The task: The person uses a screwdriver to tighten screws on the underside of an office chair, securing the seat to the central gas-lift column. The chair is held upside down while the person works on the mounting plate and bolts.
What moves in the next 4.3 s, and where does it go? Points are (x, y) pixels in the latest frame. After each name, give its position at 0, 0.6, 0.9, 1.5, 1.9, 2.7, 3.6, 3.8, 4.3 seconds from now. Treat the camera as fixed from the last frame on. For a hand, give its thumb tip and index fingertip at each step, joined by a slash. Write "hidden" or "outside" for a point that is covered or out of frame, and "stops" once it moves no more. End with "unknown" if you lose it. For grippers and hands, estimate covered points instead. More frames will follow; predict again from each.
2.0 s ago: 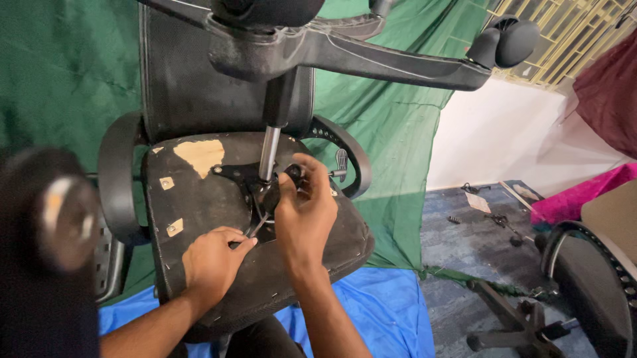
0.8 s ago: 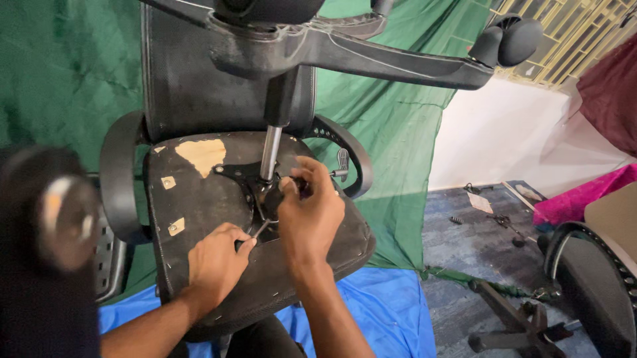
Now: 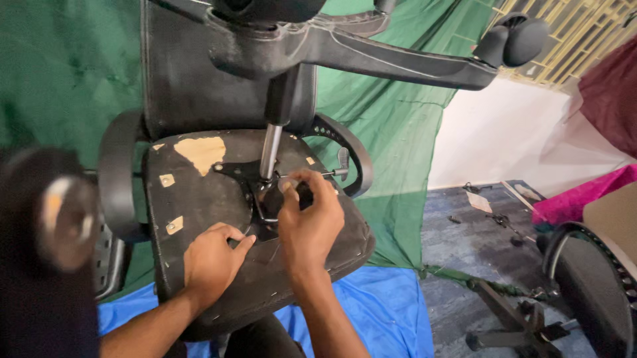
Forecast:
right hand: (290, 186)/(296, 178) (291, 189)/(300, 169) (279, 184)/(289, 179) (283, 179)/(290, 174) (284, 177)/(295, 169) (287, 178)/(297, 179) (275, 180)/(285, 178) (285, 179)/(292, 173) (289, 179)/(296, 169)

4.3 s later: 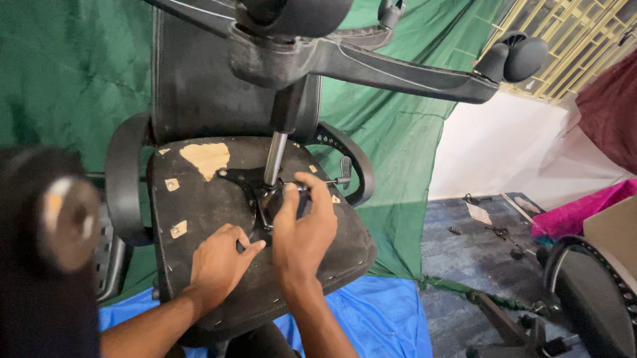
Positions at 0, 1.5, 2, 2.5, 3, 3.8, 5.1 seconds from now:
left hand: (260, 245)/(243, 249) (257, 247)/(247, 246) (261, 246)/(244, 245) (257, 240)/(249, 242) stops
right hand: (292, 186)/(299, 176) (285, 188)/(296, 189) (288, 190)/(293, 187) (301, 191)/(304, 183) (300, 190)/(304, 184) (303, 190)/(308, 182) (296, 190)/(303, 187)

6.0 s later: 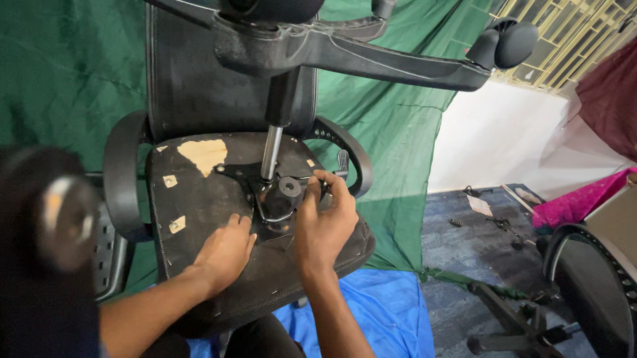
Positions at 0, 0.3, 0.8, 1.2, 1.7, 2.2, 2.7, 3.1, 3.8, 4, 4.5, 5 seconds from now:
black-handled screwdriver: (321, 196) (315, 197) (316, 193) (317, 192) (307, 191) (291, 198) (294, 198) (290, 200) (291, 199) (289, 197) stops
right hand: (313, 179)/(319, 173) (302, 179)/(314, 179) (309, 178)/(317, 174) (308, 178)/(314, 172) (295, 184)/(312, 169) (288, 183)/(301, 173) (297, 177)/(299, 167) (288, 174)/(295, 172) (292, 178)/(297, 168) (284, 179)/(291, 175) (287, 180)/(293, 175) (273, 176)/(290, 176)

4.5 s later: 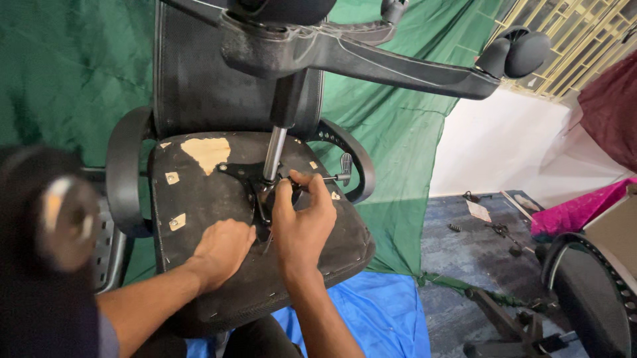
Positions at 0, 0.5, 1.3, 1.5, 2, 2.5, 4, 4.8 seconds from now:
black-handled screwdriver: (293, 199) (288, 197) (294, 201) (293, 199) (293, 196) (289, 197) (300, 195) (307, 195)
left hand: (256, 230)/(242, 244) (254, 240)/(245, 240) (252, 240)/(243, 232) (253, 239)/(245, 237) (256, 238)/(239, 235) (252, 235)/(243, 242) (256, 245)/(254, 240) (249, 218)/(239, 226)
right hand: (288, 182)/(295, 177) (275, 178)/(291, 179) (289, 177)/(296, 176) (282, 179)/(292, 180) (287, 178)/(297, 170) (277, 180)/(288, 178) (286, 176)/(301, 179) (301, 177)/(304, 170)

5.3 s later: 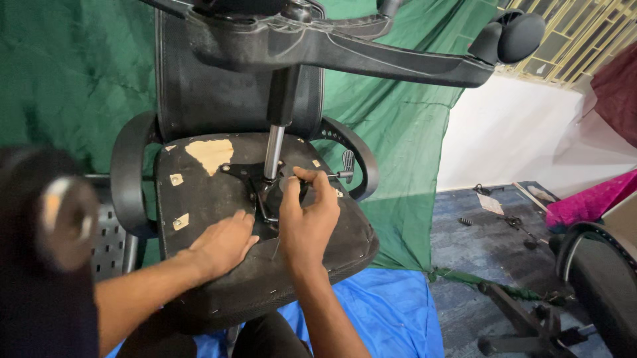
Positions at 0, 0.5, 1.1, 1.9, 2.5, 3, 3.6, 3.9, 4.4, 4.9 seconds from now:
small silver bolt: hidden hidden (242, 239) (245, 241) (243, 237) (239, 241) (239, 244) (236, 241) (232, 237) (228, 233)
left hand: (255, 238)/(245, 227) (251, 232)/(243, 234) (243, 240)/(240, 237) (247, 246)/(223, 257) (248, 240)/(244, 234) (246, 256)/(244, 242) (245, 256)/(240, 249) (246, 257)/(244, 241) (245, 257)/(239, 249) (231, 245)/(233, 224)

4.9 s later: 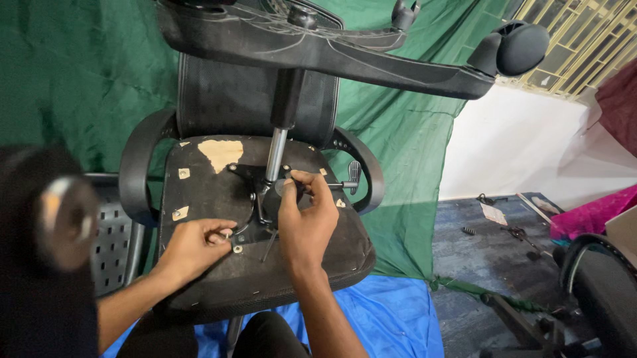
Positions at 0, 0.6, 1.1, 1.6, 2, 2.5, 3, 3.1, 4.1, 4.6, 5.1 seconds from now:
black-handled screwdriver: (297, 200) (298, 200) (297, 200) (286, 199) (234, 220) (231, 236) (231, 233) (233, 231) (264, 205) (289, 191) (334, 193)
small silver bolt: (226, 233) (225, 242) (216, 242) (207, 242) (211, 245) (213, 246) (213, 240) (215, 240) (230, 246) (237, 245) (237, 245)
left hand: (228, 245)/(231, 223) (233, 253)/(235, 224) (237, 253)/(230, 245) (221, 243)/(219, 242) (198, 240)/(189, 226) (208, 245)/(207, 234) (210, 245)/(212, 234) (209, 239)/(212, 231) (235, 260)/(226, 248) (192, 222)/(186, 209) (172, 212)/(160, 214)
right hand: (290, 181)/(295, 176) (289, 184)/(295, 177) (288, 183)/(293, 178) (274, 185)/(284, 178) (215, 227)/(225, 219) (219, 246)/(229, 239) (216, 247)/(227, 242) (215, 244)/(224, 243) (248, 176)/(251, 182) (275, 176)/(288, 156) (334, 174)/(349, 162)

